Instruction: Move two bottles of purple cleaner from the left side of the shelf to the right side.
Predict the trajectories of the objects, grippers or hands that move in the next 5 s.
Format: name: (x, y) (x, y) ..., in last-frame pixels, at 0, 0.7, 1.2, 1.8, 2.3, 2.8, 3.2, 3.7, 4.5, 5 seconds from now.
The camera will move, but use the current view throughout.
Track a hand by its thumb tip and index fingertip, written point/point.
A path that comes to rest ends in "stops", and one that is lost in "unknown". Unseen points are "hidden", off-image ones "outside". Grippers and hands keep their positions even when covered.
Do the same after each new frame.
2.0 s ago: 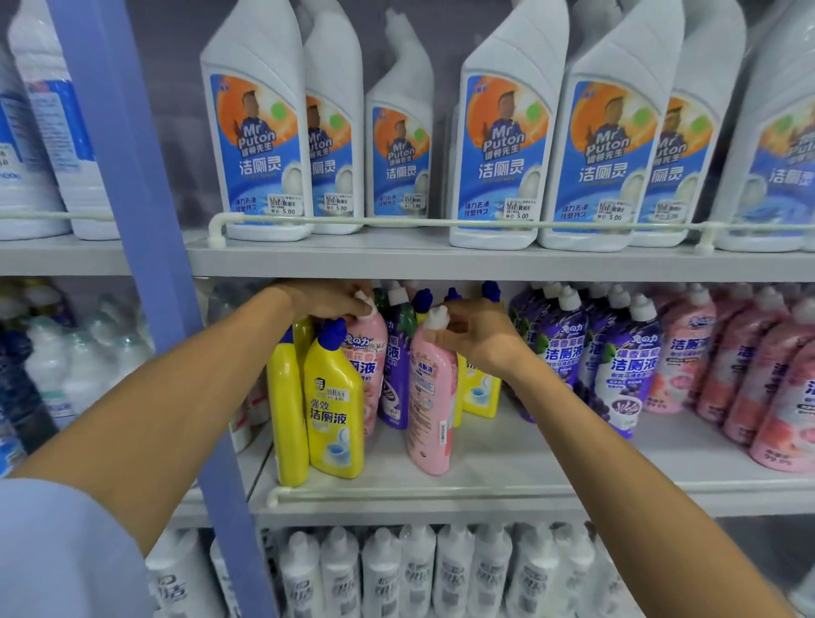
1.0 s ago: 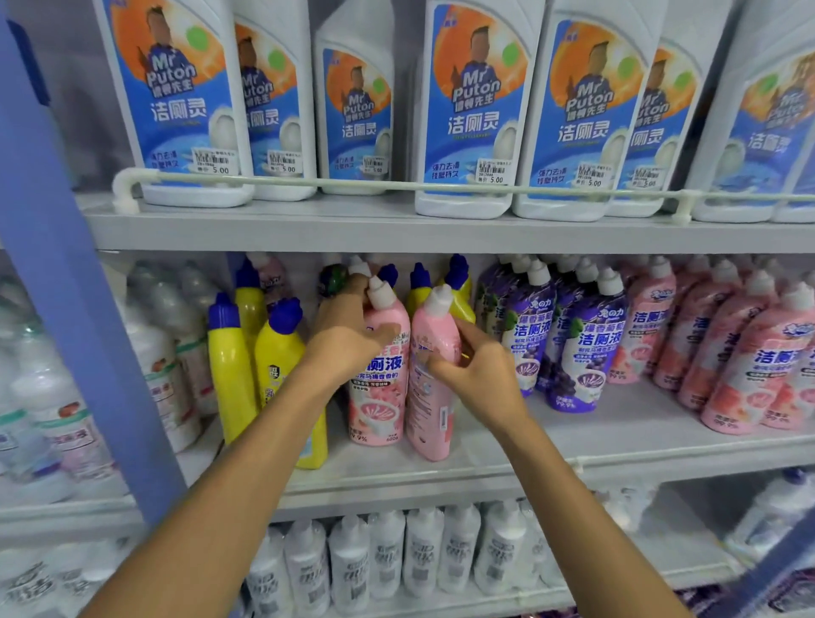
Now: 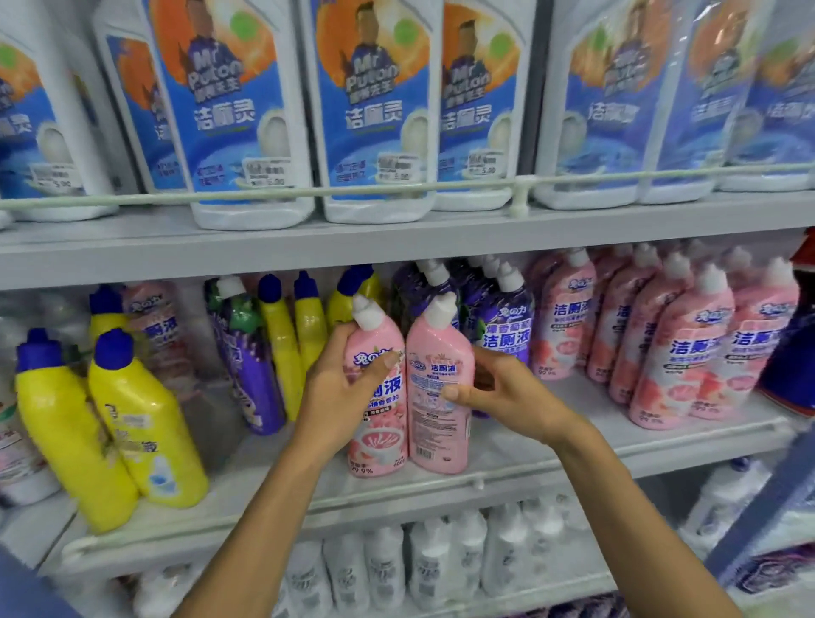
pink cleaner bottle: (439, 389) (659, 372) (679, 369) (656, 367) (637, 360) (611, 350) (601, 326) (599, 323) (602, 322) (597, 316)
pink cleaner bottle: (376, 392) (532, 382) (537, 382) (530, 382) stops
left hand: (390, 356)/(374, 330) (552, 383)/(517, 350) (553, 386)/(527, 354) (550, 391)/(514, 356) (544, 420)/(517, 376) (538, 425)/(517, 381) (538, 423)/(517, 385) (537, 423)/(511, 384) (536, 426)/(516, 392) (535, 425)/(515, 391)
right hand: (446, 390)/(441, 358) (608, 384)/(590, 360) (613, 373)/(592, 339) (594, 394)/(579, 347) (572, 404)/(585, 354) (558, 388)/(595, 358) (557, 360)/(597, 349) (556, 357)/(596, 356) (560, 358)/(598, 355) (554, 350)/(594, 348)

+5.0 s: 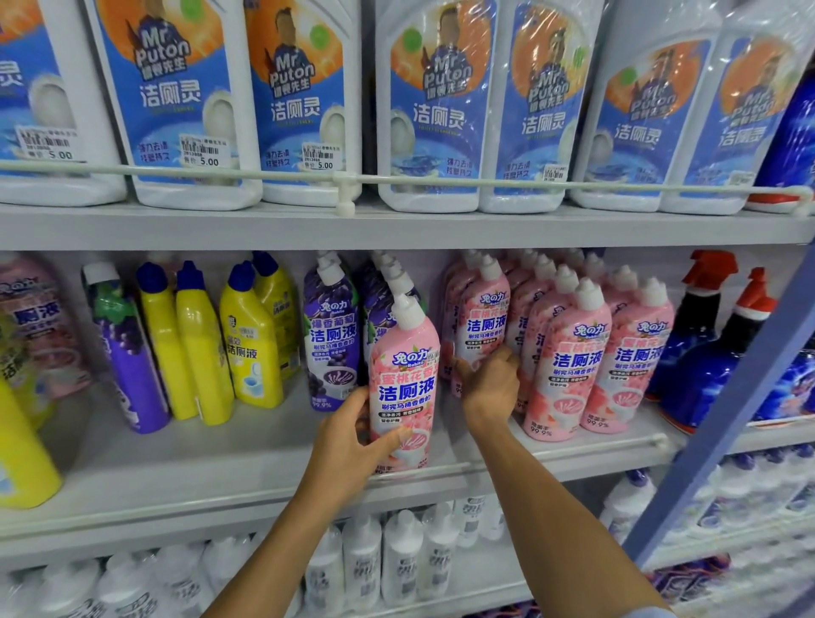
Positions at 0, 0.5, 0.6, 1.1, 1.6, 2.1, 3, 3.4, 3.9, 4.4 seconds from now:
pink cleaner bottle: (481, 325) (480, 323) (481, 323) (479, 331) (475, 308) stops
pink cleaner bottle: (404, 389) (403, 388) (403, 388) (403, 387) (401, 387) (404, 388) (457, 382) (483, 372) (487, 363) (488, 342)
left hand: (407, 432)/(394, 397) (406, 433)/(393, 399) (406, 433)/(393, 399) (407, 434)/(395, 404) (405, 434)/(395, 402) (412, 435)/(396, 403) (332, 460)/(309, 413) (321, 456)/(306, 398) (311, 468)/(299, 403) (294, 467)/(275, 406)
right hand: (456, 358)/(496, 358) (454, 359)/(494, 359) (457, 360)/(496, 357) (464, 374)/(487, 359) (486, 433)/(494, 385) (445, 394)/(463, 350) (453, 358)/(477, 334) (467, 385)/(500, 373) (463, 402)/(495, 395) (475, 384)/(504, 372)

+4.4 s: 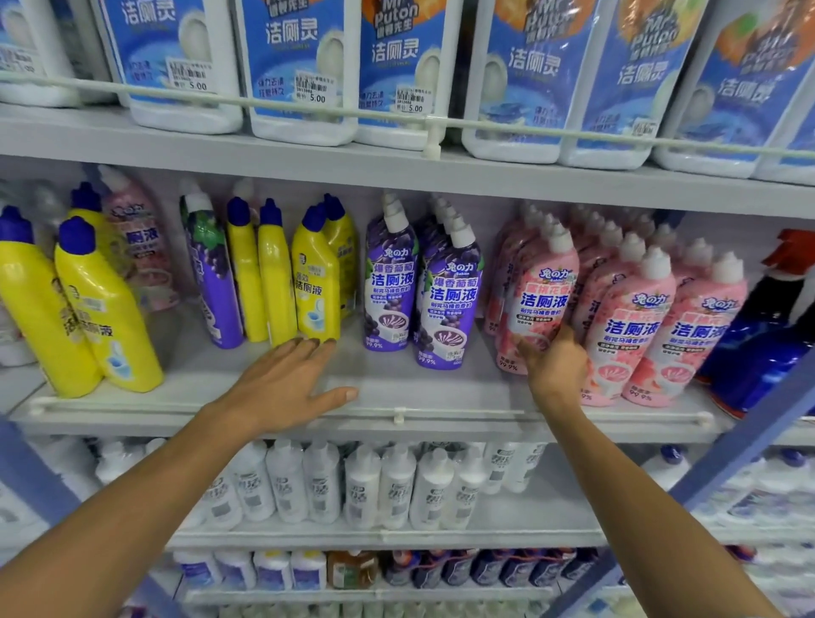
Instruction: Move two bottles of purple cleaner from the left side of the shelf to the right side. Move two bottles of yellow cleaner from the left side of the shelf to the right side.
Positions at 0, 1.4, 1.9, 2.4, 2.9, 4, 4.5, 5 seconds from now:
yellow cleaner bottle with blue cap: (108, 310) (108, 310) (108, 310) (108, 310) (99, 313) (240, 307) (253, 300) (246, 302)
left hand: (354, 389)/(337, 337) (236, 404)/(227, 358) (218, 322)/(198, 292) (66, 318)/(26, 309) (54, 307)/outside (39, 302)/outside (34, 312)/outside (34, 312)/outside
right hand: (520, 343)/(550, 335) (312, 376)/(340, 339) (241, 294)/(258, 260) (117, 289)/(139, 258) (83, 299)/(105, 285) (238, 295)/(268, 297) (247, 294)/(272, 289) (259, 317)/(283, 303)

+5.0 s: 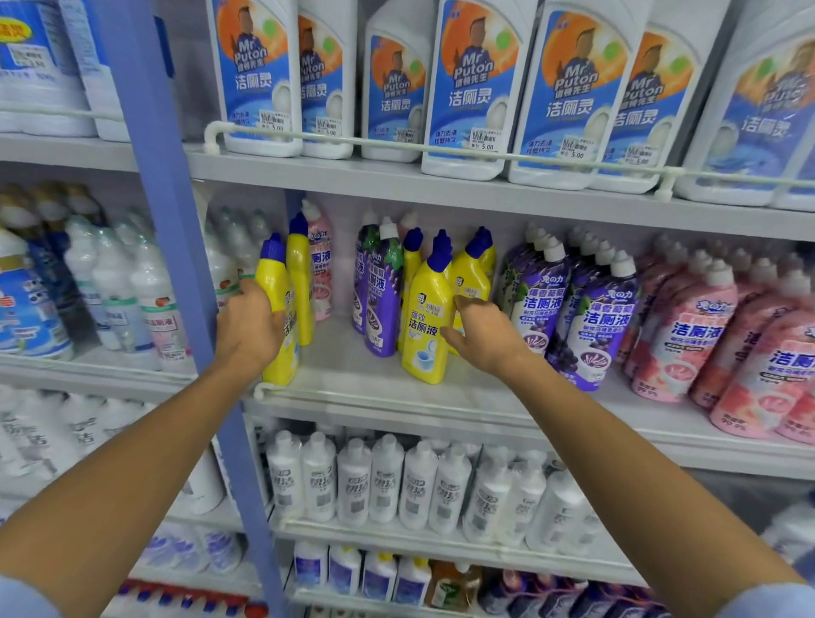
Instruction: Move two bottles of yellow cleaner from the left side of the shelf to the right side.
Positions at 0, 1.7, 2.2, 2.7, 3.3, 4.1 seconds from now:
pink cleaner bottle: (318, 261) (319, 268) (330, 280) (341, 294) (361, 308) (411, 325)
yellow cleaner bottle with blue cap: (276, 313) (279, 312) (279, 303) (276, 300) (287, 299) (310, 298)
left hand: (282, 314)/(249, 297) (283, 308)/(259, 300) (283, 308)/(260, 296) (281, 310)/(256, 293) (292, 305)/(276, 290) (301, 318)/(286, 307)
right hand: (442, 329)/(459, 318) (307, 218)/(320, 218) unknown

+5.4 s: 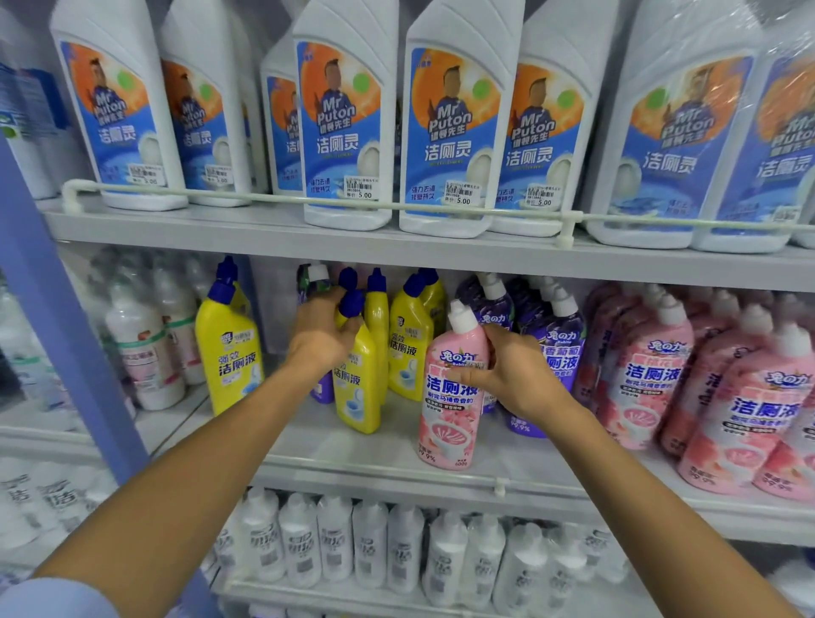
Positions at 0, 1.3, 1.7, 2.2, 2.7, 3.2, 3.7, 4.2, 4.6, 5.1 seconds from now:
yellow cleaner bottle with blue cap: (357, 366) (244, 352) stops
yellow cleaner bottle with blue cap: (346, 287) (346, 287) (346, 287) (346, 287) (346, 287) (346, 287) (346, 287) (346, 332) (312, 339) (283, 350)
purple cleaner bottle: (320, 338) (320, 338) (319, 339) (310, 337) (265, 336) (266, 306) stops
left hand: (359, 316)/(347, 297) (341, 329)/(320, 284) (338, 307)/(313, 267) (316, 302)/(295, 263) (261, 297)/(251, 265) (279, 302)/(253, 257) (351, 301)/(337, 280) (343, 291)/(339, 272) (300, 293)/(299, 278) (281, 294)/(271, 286)

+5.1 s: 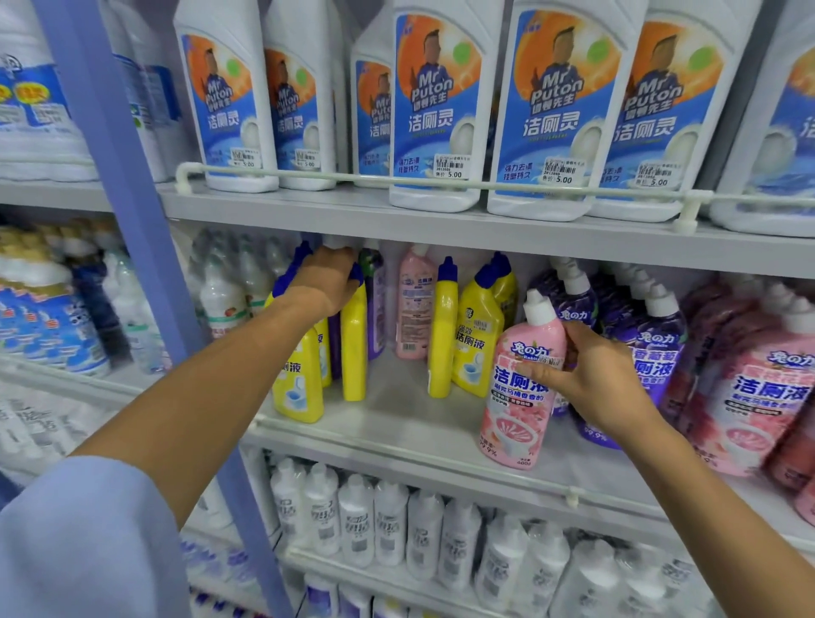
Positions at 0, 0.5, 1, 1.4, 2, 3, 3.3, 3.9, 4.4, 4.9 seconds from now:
pink cleaner bottle: (523, 384) (523, 383) (519, 390) (519, 385) (522, 383) (617, 405) stops
pink cleaner bottle: (414, 303) (414, 303) (407, 319) (415, 314) (412, 314) (597, 399) (649, 415) (618, 391) (610, 401) (626, 406)
left hand: (354, 278)/(345, 271) (416, 273)/(400, 262) (433, 251)/(412, 242) (426, 251)/(415, 244) (411, 262)/(407, 264) (506, 297)/(481, 298) (518, 309)/(502, 305) (513, 322)/(497, 306) (540, 327)/(538, 320) (542, 362)/(535, 341)
right hand: (519, 368)/(546, 342) (519, 370)/(545, 345) (518, 375)/(537, 342) (519, 374)/(536, 338) (521, 365)/(542, 342) (613, 384)/(636, 361) (616, 383)/(640, 361) (618, 386)/(633, 354) stops

